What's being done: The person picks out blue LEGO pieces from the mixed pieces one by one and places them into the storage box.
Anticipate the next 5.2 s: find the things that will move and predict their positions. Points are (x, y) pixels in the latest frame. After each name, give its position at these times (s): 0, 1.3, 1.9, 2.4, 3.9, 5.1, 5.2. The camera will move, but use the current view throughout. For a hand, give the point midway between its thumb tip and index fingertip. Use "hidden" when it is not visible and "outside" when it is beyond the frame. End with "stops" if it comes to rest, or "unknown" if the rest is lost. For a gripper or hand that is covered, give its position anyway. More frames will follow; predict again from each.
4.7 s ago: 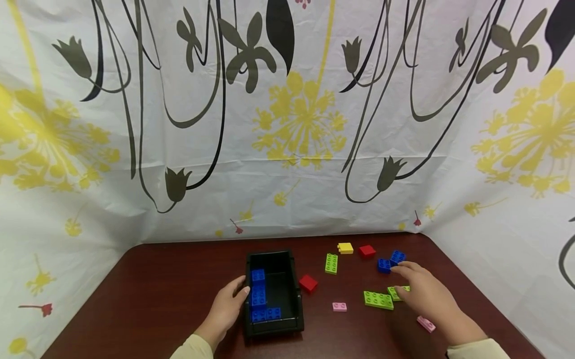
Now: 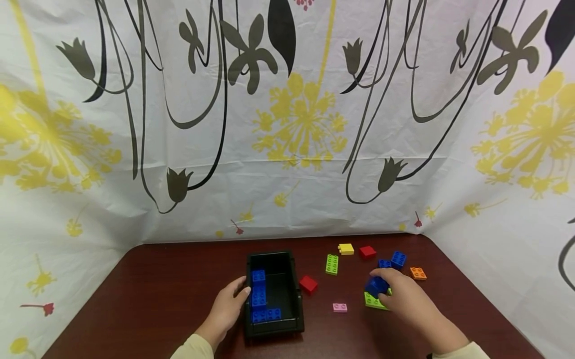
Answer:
blue square LEGO brick: (377, 286) (326, 290) (302, 292) (289, 293) (271, 296) stops
right hand: (379, 287) (328, 291) (305, 293) (291, 295) (276, 297) stops

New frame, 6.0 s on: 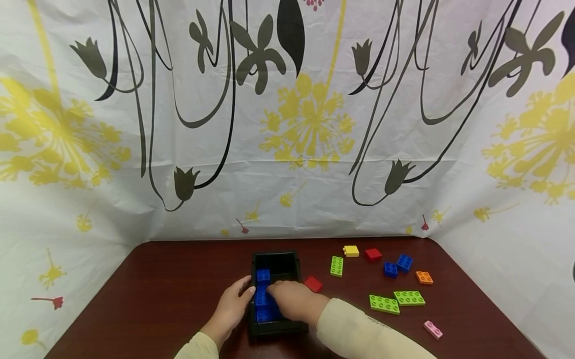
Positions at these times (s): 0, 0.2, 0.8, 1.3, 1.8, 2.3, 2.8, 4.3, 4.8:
right hand: (277, 299) (276, 299) (276, 301) (273, 295) (275, 283) (284, 272) (303, 262) (358, 262) (375, 266)

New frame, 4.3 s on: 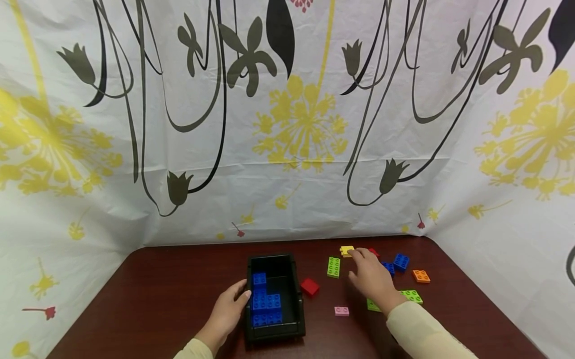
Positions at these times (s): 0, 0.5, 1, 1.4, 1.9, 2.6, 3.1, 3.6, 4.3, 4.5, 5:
blue square LEGO brick: (389, 268) hidden hidden hidden hidden hidden hidden hidden (381, 271) (380, 271) (373, 265)
right hand: (354, 263) (372, 267) (378, 270) (381, 270) (383, 271) (388, 273) (390, 274) (389, 273) (387, 271) (387, 269) (378, 265)

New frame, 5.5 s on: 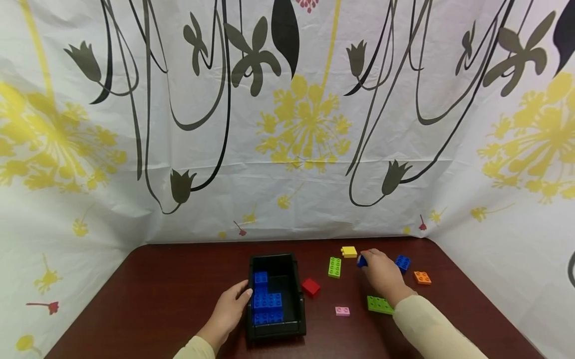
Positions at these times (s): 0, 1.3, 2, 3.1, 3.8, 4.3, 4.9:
blue square LEGO brick: (363, 261) (320, 258) (292, 261) (275, 276) (274, 284) (273, 286) (272, 291)
right hand: (367, 262) (323, 259) (296, 262) (281, 276) (279, 284) (277, 286) (277, 288)

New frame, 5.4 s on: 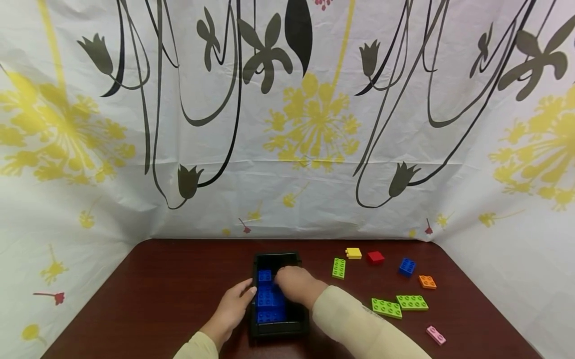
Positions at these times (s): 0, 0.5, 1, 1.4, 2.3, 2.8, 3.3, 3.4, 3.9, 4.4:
right hand: (283, 286) (283, 289) (282, 287) (280, 284) (282, 282) (290, 271) (316, 265) (322, 263) (353, 259) (373, 262)

